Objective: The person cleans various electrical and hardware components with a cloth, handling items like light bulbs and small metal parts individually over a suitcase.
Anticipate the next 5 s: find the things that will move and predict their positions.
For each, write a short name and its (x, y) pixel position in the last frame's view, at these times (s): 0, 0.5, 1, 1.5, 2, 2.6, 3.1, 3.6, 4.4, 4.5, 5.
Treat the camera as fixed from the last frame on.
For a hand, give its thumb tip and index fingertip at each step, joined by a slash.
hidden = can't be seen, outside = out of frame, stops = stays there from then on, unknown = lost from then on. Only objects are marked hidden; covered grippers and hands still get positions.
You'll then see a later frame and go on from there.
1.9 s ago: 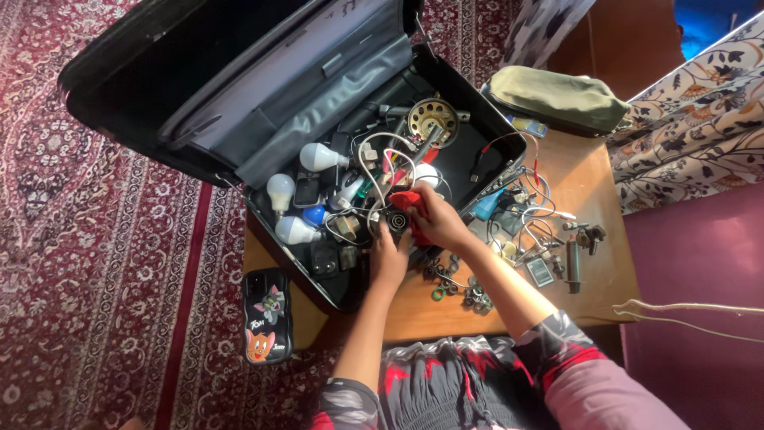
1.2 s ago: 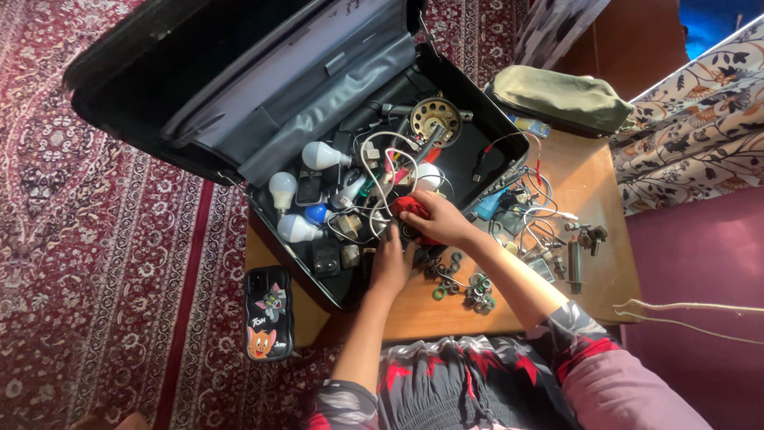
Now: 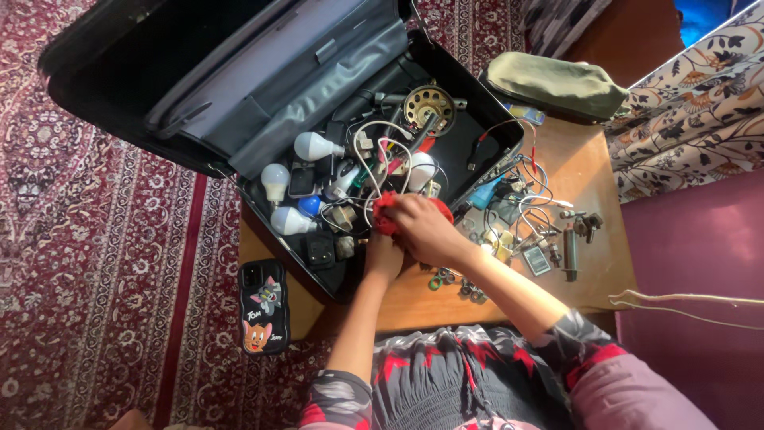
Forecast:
red cloth: (389, 210) (393, 212) (417, 201) (419, 203) (432, 193) (495, 197) (471, 196) (477, 193) (484, 190) (483, 180) (496, 211)
black round connector with metal rings: hidden hidden (395, 217) (398, 218) (411, 201) (459, 196) (452, 206) (461, 199) (462, 196) (462, 197) (483, 183)
left hand: (400, 235)/(389, 208) (402, 232)/(389, 210) (407, 225)/(387, 215) (411, 225)/(381, 215) (422, 203)/(413, 203) (470, 206)/(454, 177) (463, 212)/(454, 181) (467, 208)/(461, 177) (472, 201)/(459, 182) (470, 202)/(457, 183) (473, 208)/(465, 187)
right hand: (406, 232)/(393, 210) (416, 234)/(394, 210) (422, 215)/(415, 196) (418, 214)/(416, 198) (431, 198)/(428, 185) (506, 179)/(497, 170) (474, 198)/(477, 181) (482, 199)/(486, 181) (489, 206)/(487, 178) (492, 208)/(490, 176) (497, 183)/(495, 168)

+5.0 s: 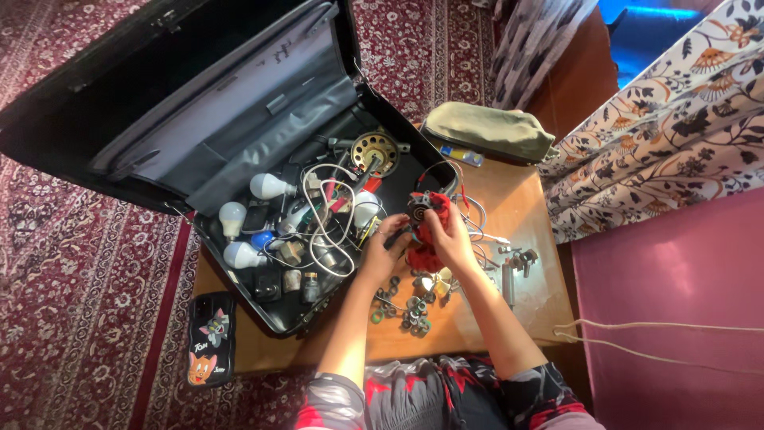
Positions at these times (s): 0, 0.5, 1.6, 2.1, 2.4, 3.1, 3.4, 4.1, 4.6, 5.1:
red cloth: (429, 239) (425, 255) (402, 216) (421, 235) (421, 246) (417, 224) (369, 222) (404, 238) (523, 246) (449, 234)
black round connector with metal rings: (418, 211) (409, 218) hidden (409, 217) (403, 226) (385, 225) (275, 214) (297, 195) stops
left hand: (411, 236)/(405, 216) (399, 228)/(402, 210) (388, 222)/(389, 212) (410, 232)/(398, 208) (408, 229)/(406, 214) (377, 231)/(377, 220) (278, 217)/(278, 208) (385, 218)/(380, 213) (447, 232)/(444, 225) (429, 210)/(425, 213)
right hand: (428, 212)/(427, 197) (425, 216)/(424, 219) (414, 245)/(399, 213) (424, 230)/(425, 213) (426, 228)/(424, 216) (441, 196)/(422, 204) (382, 182)/(366, 196) (423, 228)/(411, 221) (529, 248)/(522, 226) (446, 243)/(454, 227)

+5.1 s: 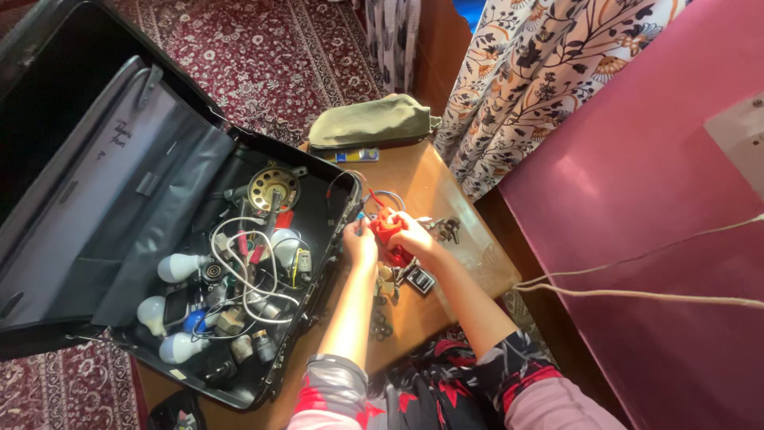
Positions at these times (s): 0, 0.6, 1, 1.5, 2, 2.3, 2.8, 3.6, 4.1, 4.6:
red cloth: (389, 234) (420, 195) (418, 202) (444, 197) (423, 215) (451, 198) (484, 173) (357, 179) (224, 254) (238, 249)
small metal motor with wires: (383, 208) (386, 202) (365, 200) (373, 195) (397, 207) (436, 181) (470, 141) (315, 170) hidden hidden
left hand: (364, 218)/(363, 222) (368, 206)/(370, 211) (354, 199)/(346, 205) (372, 207)/(379, 209) (376, 208)/(386, 208) (382, 196)/(383, 199) (397, 218)/(396, 217) (313, 193)/(303, 170) (254, 259)/(255, 244) (253, 266)/(251, 250)
right hand: (390, 245)/(391, 226) (439, 191)/(410, 173) (430, 197)/(414, 190) (469, 182)/(441, 179) (408, 217)/(405, 204) (451, 184)/(448, 187) (498, 154)/(476, 154) (365, 157)/(346, 143) (242, 263)/(215, 243) (250, 247)/(240, 232)

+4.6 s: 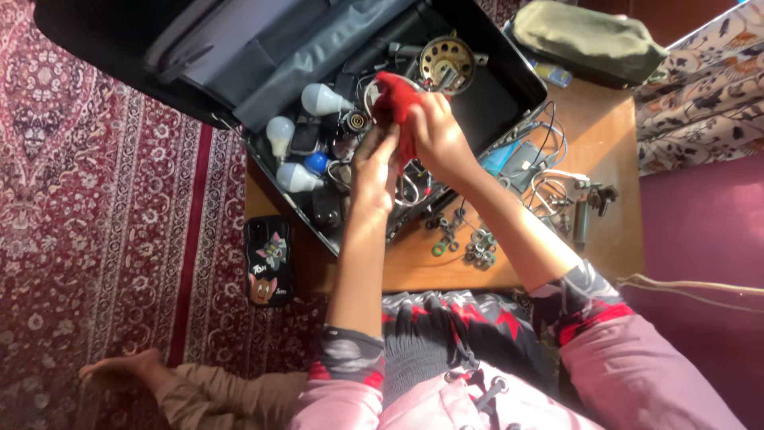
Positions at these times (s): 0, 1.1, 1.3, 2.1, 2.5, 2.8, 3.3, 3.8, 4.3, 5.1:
red cloth: (398, 107) (410, 114) (415, 116) (430, 137) (435, 155) (442, 175) (442, 145) (484, 119) (418, 158) (446, 138)
small metal motor with wires: hidden (389, 98) (391, 96) (418, 116) (431, 133) (427, 148) (417, 123) (383, 115) (385, 117) (386, 143)
left hand: (391, 134)/(390, 119) (383, 102)/(392, 109) (387, 114)/(392, 96) (403, 127)/(411, 104) (416, 144)/(424, 123) (413, 152)/(414, 125) (408, 144)/(403, 120) (380, 142)/(370, 115) (373, 125)/(371, 118) (380, 133)/(381, 133)
right hand: (411, 111)/(407, 92) (404, 121)/(416, 96) (427, 95)/(416, 93) (444, 114)/(422, 103) (452, 123)/(427, 112) (438, 140)/(423, 144) (447, 134)/(439, 118) (490, 130)/(491, 97) (425, 172)/(418, 138) (449, 149)/(451, 124)

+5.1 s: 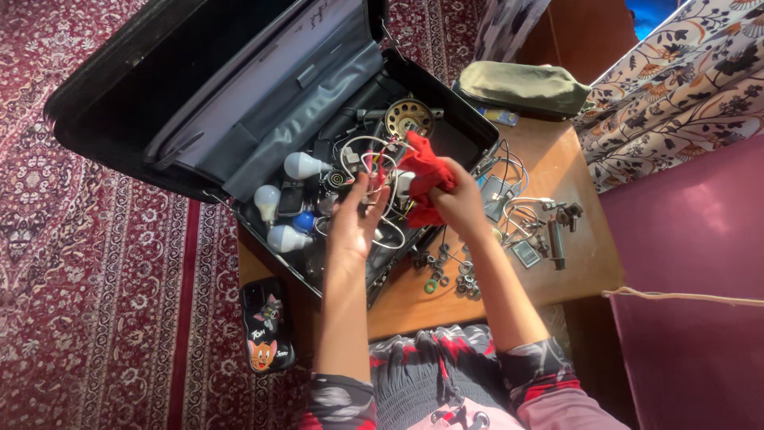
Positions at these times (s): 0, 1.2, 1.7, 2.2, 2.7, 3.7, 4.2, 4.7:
red cloth: (424, 177) (415, 186) (410, 198) (410, 198) (443, 191) (433, 180) (430, 180) (449, 174)
small metal motor with wires: (371, 189) (373, 198) (362, 200) (376, 197) (365, 203) (380, 193) (383, 189) (386, 197)
left hand: (364, 180)/(365, 180) (403, 205)/(380, 187) (391, 204)/(369, 186) (404, 211)/(383, 190) (394, 203)/(381, 194) (407, 196)/(382, 182) (409, 187)/(380, 178) (414, 196)/(388, 187)
right hand: (428, 187)/(427, 164) (420, 185)/(406, 181) (416, 191)/(405, 185) (417, 209)/(407, 192) (445, 183)/(436, 176) (428, 183)/(419, 171) (426, 184)/(417, 175) (443, 171)/(434, 165)

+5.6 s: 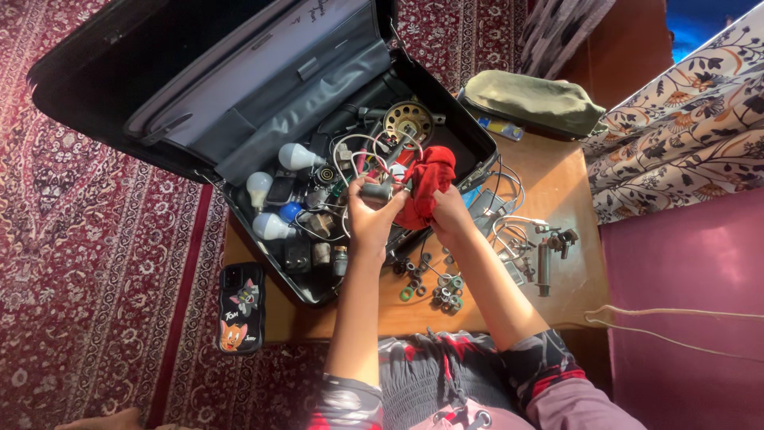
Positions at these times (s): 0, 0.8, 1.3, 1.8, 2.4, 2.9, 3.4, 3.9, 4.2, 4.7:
red cloth: (426, 185) (418, 194) (409, 194) (411, 204) (438, 187) (382, 210) (380, 203) (380, 211) (378, 204) (380, 190)
small metal motor with wires: (375, 191) (371, 195) (360, 201) (361, 191) (377, 153) (365, 82) (372, 65) stops
left hand: (404, 193)/(376, 178) (379, 191)/(374, 182) (380, 189)/(389, 172) (377, 198)/(391, 184) (364, 186)/(382, 181) (374, 137)/(362, 116) (335, 142)/(326, 123) (378, 175)/(378, 144) (380, 170)/(359, 145) (367, 195)/(356, 168)
right hand: (421, 181)/(414, 174) (414, 201)/(410, 187) (404, 199)/(396, 188) (410, 194)/(399, 192) (436, 186)/(433, 174) (403, 210)/(398, 191) (409, 207)/(403, 190) (403, 209)/(395, 190) (402, 210)/(397, 185) (404, 198)/(389, 184)

